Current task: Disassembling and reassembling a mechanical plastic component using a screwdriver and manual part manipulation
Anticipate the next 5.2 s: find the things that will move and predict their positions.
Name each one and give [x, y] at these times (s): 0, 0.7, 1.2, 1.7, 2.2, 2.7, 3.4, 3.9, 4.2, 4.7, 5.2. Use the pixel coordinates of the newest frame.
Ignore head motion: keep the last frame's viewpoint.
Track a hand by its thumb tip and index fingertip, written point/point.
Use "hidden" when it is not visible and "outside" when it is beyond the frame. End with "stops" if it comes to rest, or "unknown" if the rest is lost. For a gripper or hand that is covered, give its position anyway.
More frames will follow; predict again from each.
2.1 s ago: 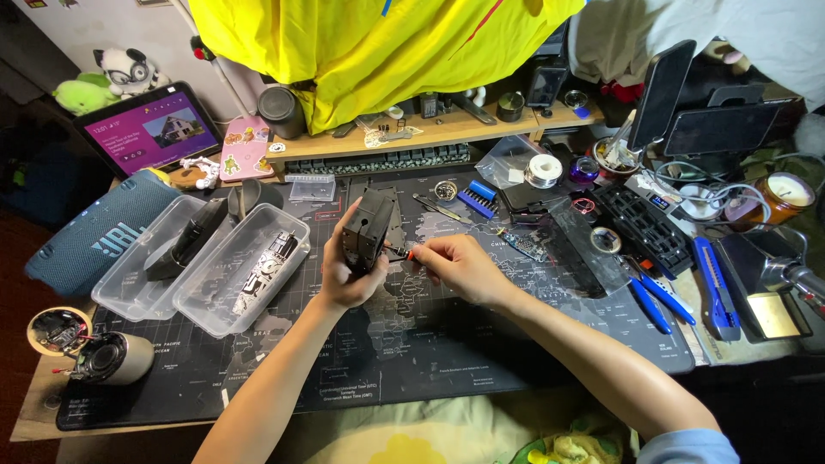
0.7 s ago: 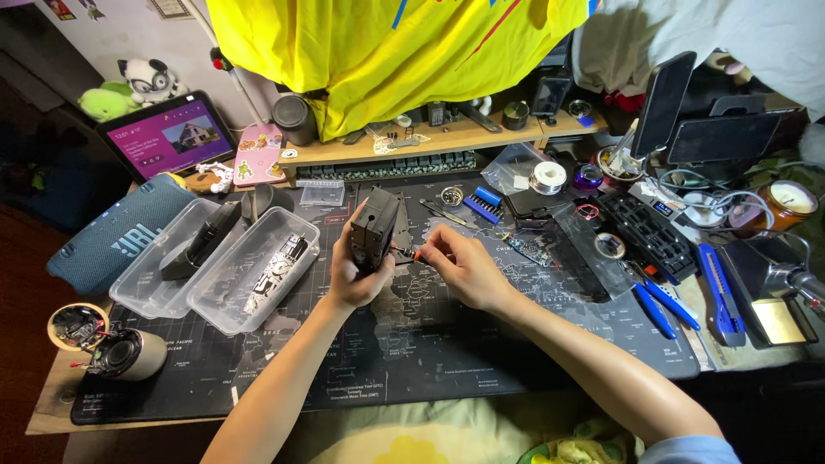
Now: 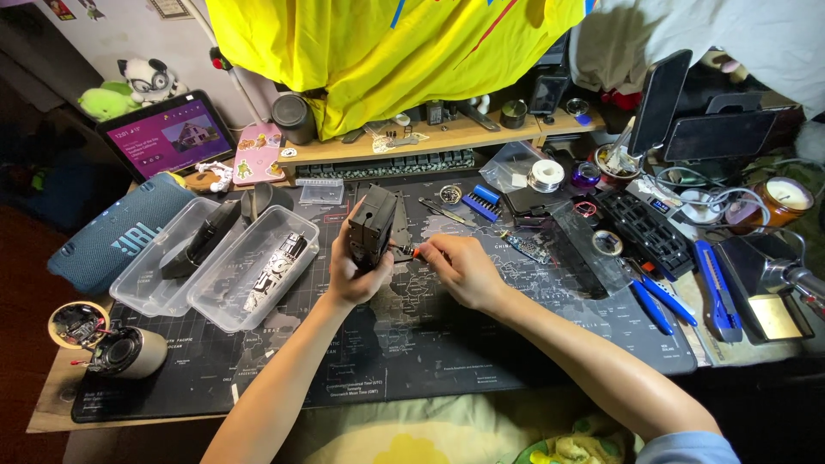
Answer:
black rectangular plastic housing: [373, 227] [373, 226] [374, 225] [346, 206] [332, 203] [327, 201] [327, 202] [339, 205] [361, 206] [369, 202] [373, 202]
black and orange screwdriver: [419, 254] [419, 253] [423, 255] [425, 246] [440, 238] [436, 248] [442, 235] [446, 225] [444, 216] [486, 168] [425, 247]
left hand: [389, 252]/[368, 203] [389, 252]/[368, 202] [390, 254]/[369, 203] [377, 236]/[360, 209] [366, 231]/[346, 209] [360, 229]/[340, 205] [361, 230]/[342, 206] [354, 221]/[355, 207] [362, 223]/[374, 208] [367, 216]/[381, 210] [370, 223]/[382, 213]
right hand: [422, 245]/[427, 262] [417, 249]/[420, 259] [421, 265]/[421, 249] [420, 244]/[418, 249] [440, 247]/[430, 225] [424, 250]/[429, 246] [413, 251]/[417, 252] [451, 226]/[430, 191] [446, 224]/[431, 199] [492, 182]/[483, 154] [440, 258]/[422, 250]

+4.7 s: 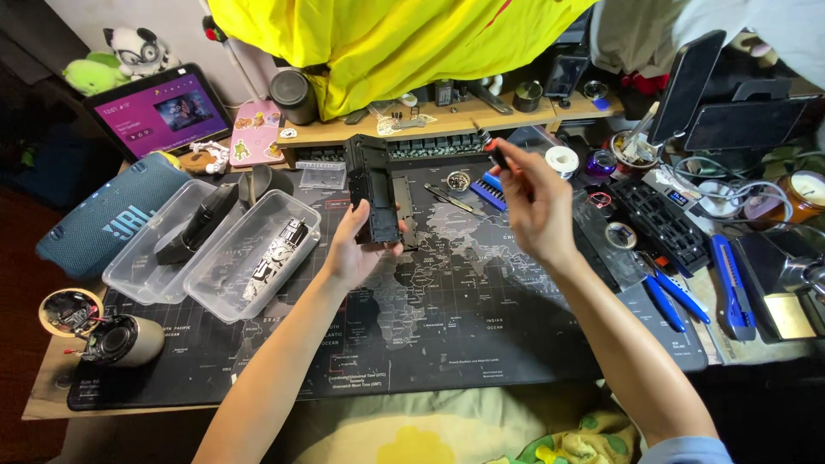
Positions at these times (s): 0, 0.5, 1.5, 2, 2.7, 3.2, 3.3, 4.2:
black and orange screwdriver: [498, 156] [431, 239] [430, 246] [426, 251] [424, 252] [424, 251] [423, 251] [434, 234]
left hand: [369, 203]/[384, 196] [372, 211]/[385, 200] [379, 214]/[386, 200] [385, 223]/[376, 187] [380, 215]/[368, 177] [377, 212]/[370, 179] [376, 210]/[371, 179] [413, 248]/[359, 170]
right hand: [504, 171]/[495, 140] [447, 251]/[427, 242] [439, 245]/[424, 242] [429, 246]/[446, 271] [429, 252]/[420, 251] [431, 256]/[422, 247] [429, 256]/[421, 245] [437, 231]/[433, 241]

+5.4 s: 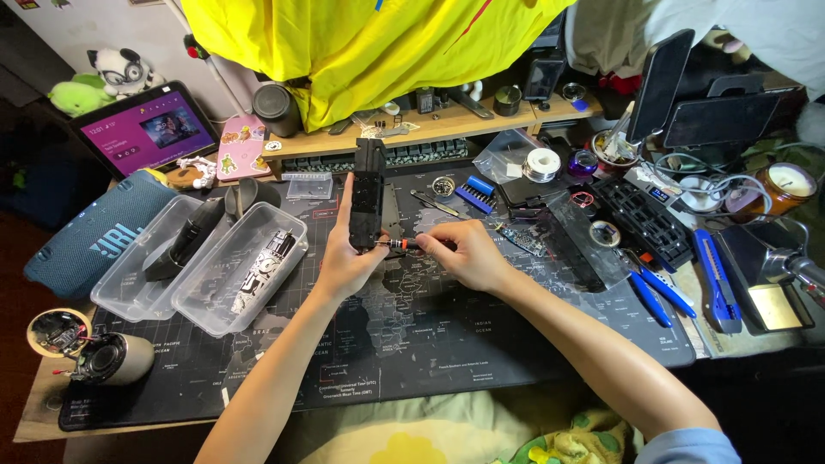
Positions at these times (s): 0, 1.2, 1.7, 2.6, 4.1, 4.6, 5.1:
right hand: [419, 238]/[422, 252] [412, 249]/[417, 250] [413, 243]/[419, 256] [415, 244]/[420, 252] [413, 246]/[418, 248] [409, 253]/[413, 242] [411, 257]/[420, 251]

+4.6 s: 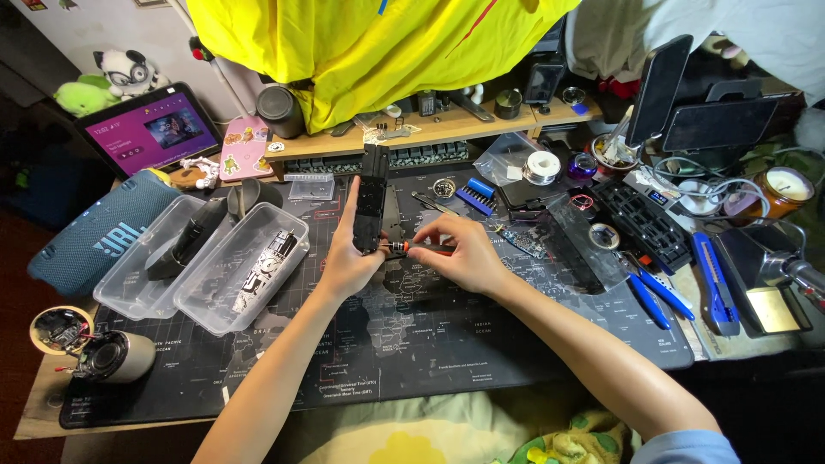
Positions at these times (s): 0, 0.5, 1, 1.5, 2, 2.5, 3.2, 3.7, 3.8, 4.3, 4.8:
black rectangular plastic housing: [371, 200] [371, 200] [375, 203] [373, 201] [366, 198] [380, 208] [387, 213] [371, 207] [366, 205] stops
black and orange screwdriver: [419, 247] [418, 251] [419, 252] [420, 251] [429, 227] [424, 233] [429, 232] [440, 220] [440, 218] [435, 222] [433, 225]
left hand: [381, 250]/[357, 178] [386, 245]/[358, 169] [383, 249]/[361, 177] [380, 250]/[359, 180] [383, 241]/[350, 174] [395, 254]/[360, 182] [409, 264]/[370, 187] [404, 251]/[354, 191] [399, 246]/[348, 187] stops
right hand: [409, 254]/[413, 243] [412, 258]/[420, 253] [414, 248]/[426, 258] [410, 260]/[425, 251] [432, 231]/[414, 213] [402, 258]/[398, 245] [409, 255]/[408, 251] [419, 242]/[421, 239] [423, 242]/[423, 239] [424, 243]/[429, 245] [421, 256]/[421, 245]

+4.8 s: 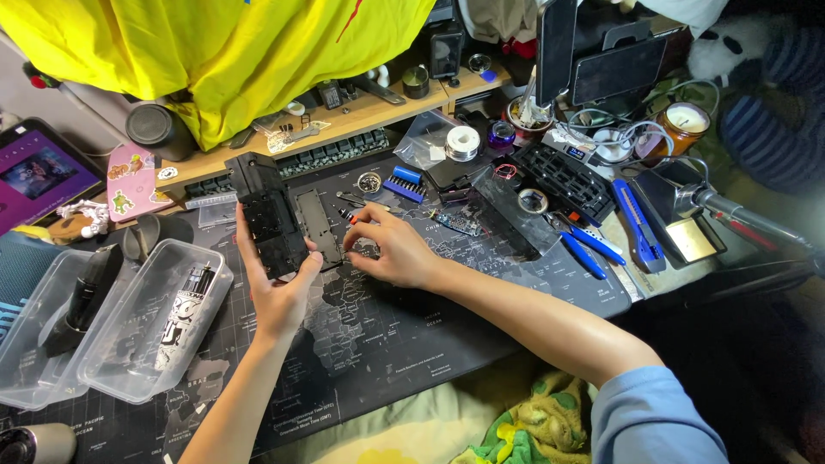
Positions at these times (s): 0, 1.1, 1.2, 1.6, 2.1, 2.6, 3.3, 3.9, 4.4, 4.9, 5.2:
black rectangular plastic housing: [268, 217] [271, 216] [271, 215] [271, 216] [270, 217] [256, 213] [258, 210] [247, 212] [248, 214] [274, 231] [282, 235]
black and orange screwdriver: [356, 223] [355, 225] [355, 224] [354, 225] [354, 226] [348, 228] [342, 233] [327, 261] [329, 262] [337, 274] [343, 276]
left hand: [320, 252]/[241, 200] [322, 254]/[242, 202] [322, 254]/[244, 203] [323, 254]/[245, 201] [320, 252]/[241, 198] [259, 252]/[225, 201] [252, 250]/[236, 207] [244, 251]/[223, 206] [251, 251]/[223, 204] [304, 278]/[253, 221] [299, 275]/[263, 225]
right hand: [351, 258]/[348, 247] [350, 255]/[346, 247] [351, 256]/[346, 249] [349, 257]/[346, 250] [348, 257]/[349, 251] [343, 260]/[343, 251] [340, 246]/[324, 218] [334, 266]/[317, 258] [335, 268]/[318, 260] [332, 267]/[352, 292] [336, 272]/[333, 285]

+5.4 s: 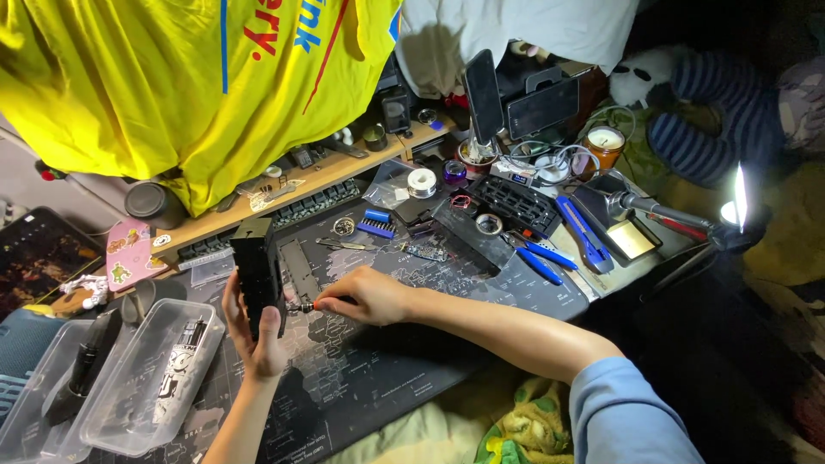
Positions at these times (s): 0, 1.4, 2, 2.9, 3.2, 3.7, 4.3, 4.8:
left hand: [273, 305]/[236, 267] [258, 305]/[230, 265] [263, 305]/[238, 266] [248, 295]/[226, 261] [250, 290]/[227, 256] stops
right hand: [320, 306]/[315, 309] [318, 302]/[326, 308] [318, 302]/[330, 317] [315, 297]/[324, 307] [315, 295]/[326, 305] [322, 299]/[331, 298] [322, 308]/[328, 294] [317, 303]/[324, 302]

